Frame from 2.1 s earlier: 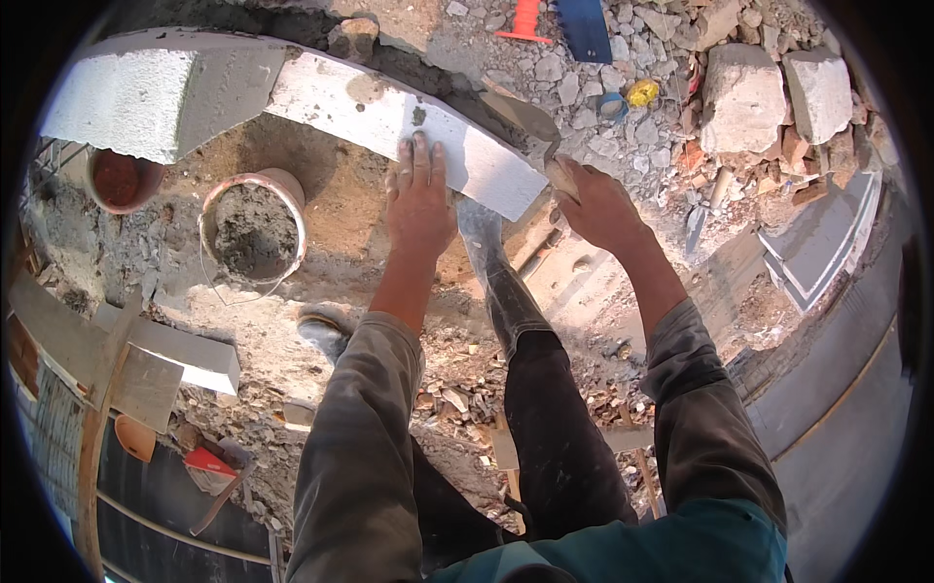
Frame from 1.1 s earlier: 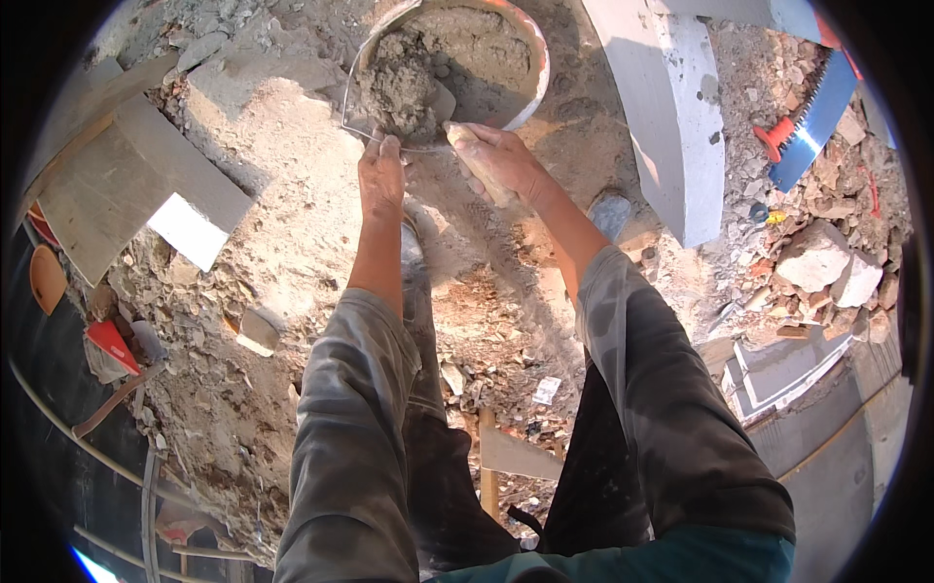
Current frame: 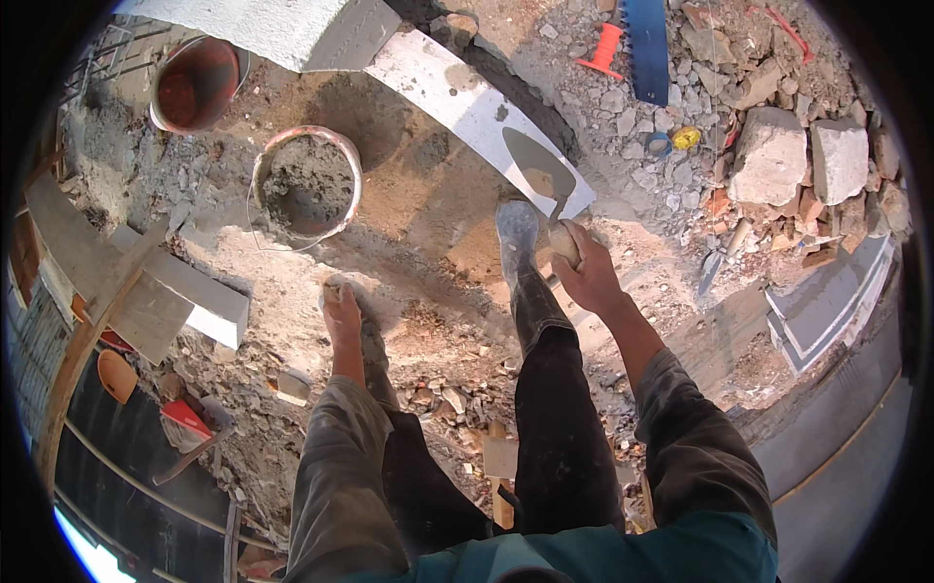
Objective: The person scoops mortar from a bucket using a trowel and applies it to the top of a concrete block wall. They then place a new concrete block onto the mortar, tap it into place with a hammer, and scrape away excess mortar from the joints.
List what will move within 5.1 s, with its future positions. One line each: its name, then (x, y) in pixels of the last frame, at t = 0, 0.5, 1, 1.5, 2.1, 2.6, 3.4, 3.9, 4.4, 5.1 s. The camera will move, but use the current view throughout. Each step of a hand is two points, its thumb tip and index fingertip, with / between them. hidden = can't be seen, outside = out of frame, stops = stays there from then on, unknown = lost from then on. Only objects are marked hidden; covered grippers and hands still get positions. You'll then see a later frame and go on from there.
steel trowel with wooden handle: (552, 189) (460, 202) (463, 138) (416, 154) (314, 206) (398, 139) (387, 116) (354, 113) (413, 126) (330, 145)
white and orange mortar bucket: (306, 185) (306, 185) (314, 178) (302, 184) (293, 192) (254, 176) (254, 178) (256, 178) (259, 178) (270, 187)
left hand: (349, 285)/(330, 286) (276, 231)/(280, 228) (275, 218)/(279, 206) (257, 204)/(261, 192) (248, 200)/(250, 186) (210, 204)/(212, 188) (213, 208)/(216, 193) (214, 207)/(216, 188) (207, 206)/(210, 187) (229, 204)/(232, 196)
right hand: (555, 256)/(564, 220) (469, 246)/(480, 223) (471, 168)/(483, 153) (438, 203)/(444, 173) (343, 236)/(344, 206) (388, 149)/(394, 147) (376, 128)/(392, 121) (350, 131)/(357, 135) (408, 122)/(414, 127) (354, 174)/(355, 157)

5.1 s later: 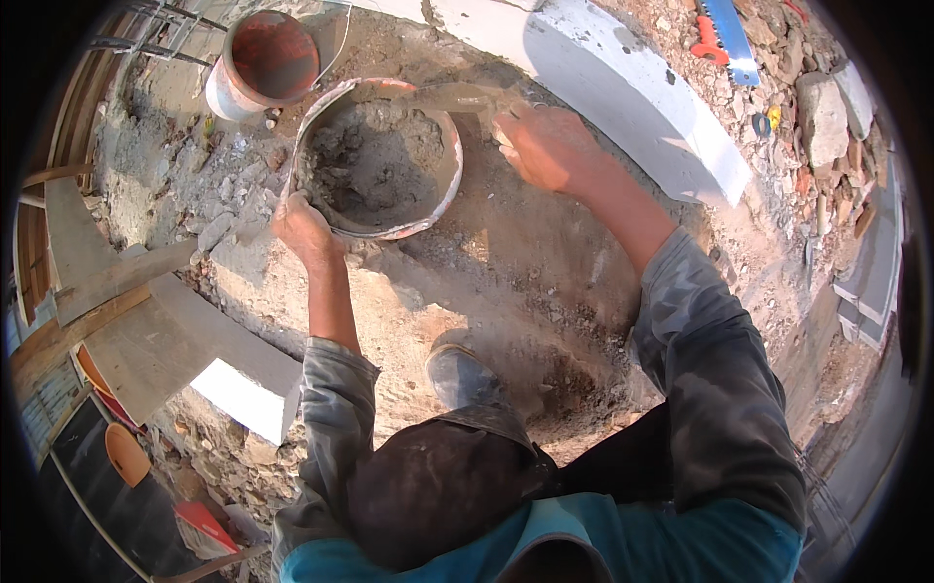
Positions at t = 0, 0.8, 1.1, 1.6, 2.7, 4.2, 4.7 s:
steel trowel with wooden handle: (479, 105) (457, 177) (609, 232) (489, 138) (659, 257) (533, 146) (452, 161)
white and orange mortar bucket: (378, 159) (390, 161) (366, 164) (403, 158) (352, 168) (387, 161) (400, 163)
left hand: (301, 194)/(306, 184) (305, 175)/(308, 156) (276, 190)/(283, 176) (323, 167)/(326, 148) (258, 198)/(264, 187) (299, 180)/(305, 169) (322, 172)/(330, 157)
right hand: (511, 145)/(511, 125) (483, 218)/(476, 182) (627, 230)/(613, 231) (520, 172)/(524, 147) (673, 255)/(666, 256) (551, 185)/(563, 174) (463, 186)/(468, 169)

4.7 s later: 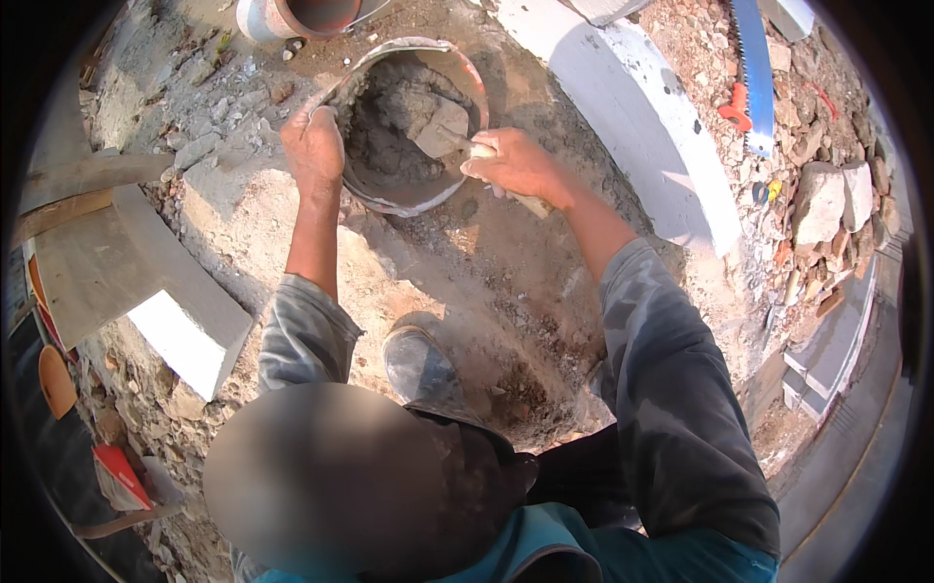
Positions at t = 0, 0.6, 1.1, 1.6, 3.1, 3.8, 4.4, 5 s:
steel trowel with wooden handle: (458, 140) (600, 215) (621, 220) (598, 264) (681, 363) (630, 243) (642, 243) (684, 281)
white and orange mortar bucket: (409, 127) (333, 122) (329, 118) (312, 123) (518, 171) stops
left hand: (325, 116)/(337, 103) (245, 125)/(256, 115) (242, 123)/(256, 112) (244, 128)/(250, 122) (694, 138)/(733, 127) (671, 163)/(694, 132) (669, 160)/(696, 133) unknown
right hand: (465, 167)/(470, 153) (606, 232)/(605, 240) (615, 230)/(625, 225) (587, 268)/(591, 259) (666, 338)/(663, 346) (617, 242)/(613, 245) (626, 242)/(627, 246) (661, 263)/(657, 270)

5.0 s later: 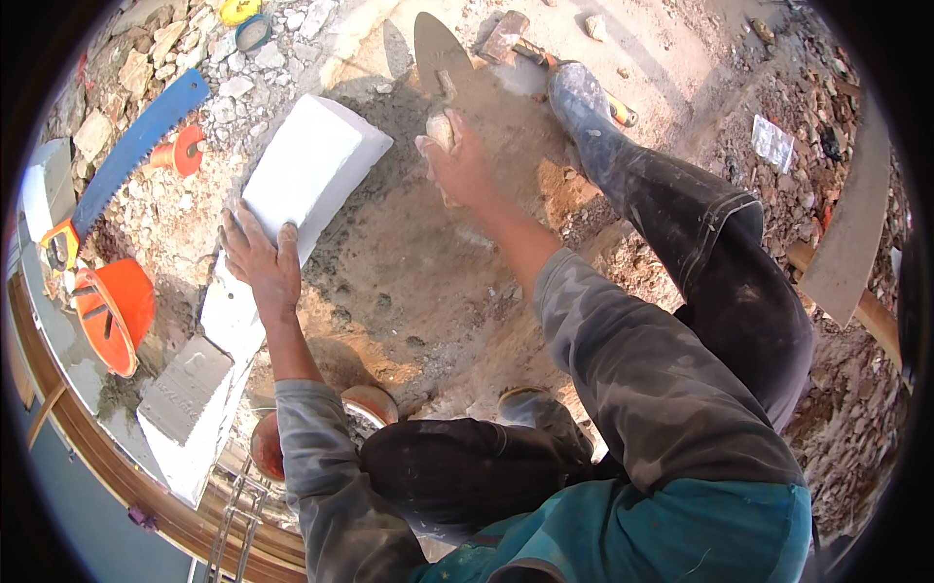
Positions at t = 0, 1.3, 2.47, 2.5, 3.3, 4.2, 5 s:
steel trowel with wooden handle: (444, 87) (492, 181) (492, 181) (492, 181) (492, 181) (405, 128) (453, 139)
hammer with orange and black handle: (540, 57) (538, 57) (441, 97) (451, 94) (509, 42) (534, 48) (534, 48)
right hand: (423, 142)/(443, 117) (554, 74)/(555, 63) (448, 118)/(453, 102) (451, 113)/(457, 98) (509, 60)/(520, 34) (421, 156)/(423, 138) (466, 172)/(468, 168)

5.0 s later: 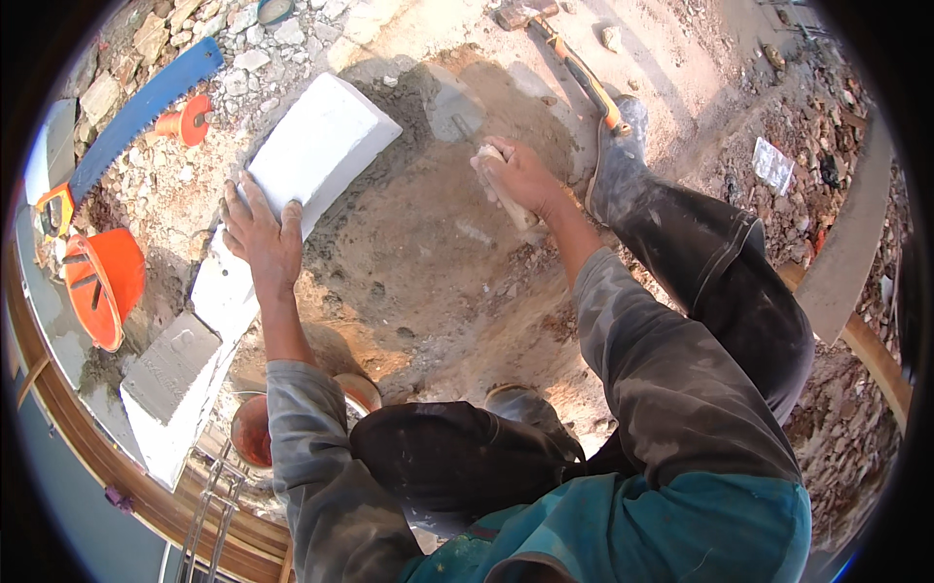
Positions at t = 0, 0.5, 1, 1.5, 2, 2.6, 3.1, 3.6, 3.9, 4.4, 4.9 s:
steel trowel with wooden handle: (467, 131) (491, 141) (461, 171) (409, 147) (446, 143) (431, 158) (389, 198) (347, 248) (374, 228) (302, 419) (331, 426)
left hand: (292, 204)/(243, 175) (303, 191)/(249, 169) (380, 329)/(335, 302) (456, 377)/(422, 367) (432, 394)/(406, 388) (437, 387)/(404, 385) (443, 385)/(408, 385) (442, 383)/(407, 382) stops
right hand: (476, 165)/(478, 161) (481, 192)/(493, 175) (501, 200)/(489, 173) (453, 162)/(424, 141) (487, 154)/(463, 133) (472, 149)/(447, 136) (415, 203)/(398, 188) (365, 252)/(354, 232) (392, 234)/(375, 212) (319, 403)/(310, 395) (350, 417)/(339, 402)

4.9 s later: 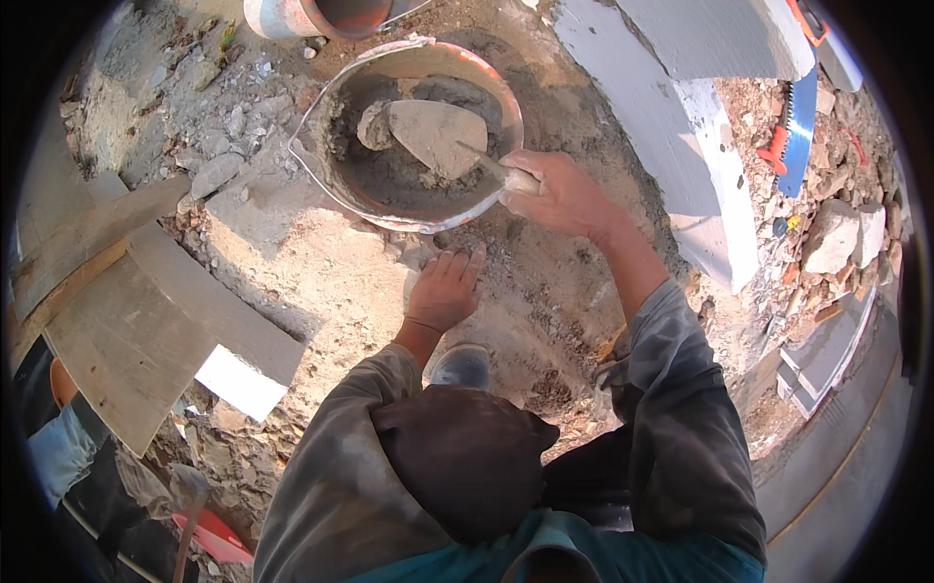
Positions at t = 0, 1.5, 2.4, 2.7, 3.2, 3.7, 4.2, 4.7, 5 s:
steel trowel with wooden handle: (460, 146) (639, 217) (642, 204) (632, 205) (637, 217) (643, 217) (633, 204) (636, 244) (653, 258)
left hand: (476, 284)/(481, 247) (457, 291)/(465, 256) (453, 283)/(462, 249) (452, 284)/(462, 251) (453, 286)/(462, 253) (455, 282)/(466, 250) stops
right hand: (511, 201)/(502, 168) (645, 224)/(640, 225) (632, 219)/(645, 208) (625, 218)/(636, 209) (629, 231)/(639, 217) (634, 226)/(646, 219) (630, 235)/(637, 226) (631, 275)/(640, 259) (643, 271)/(656, 259)

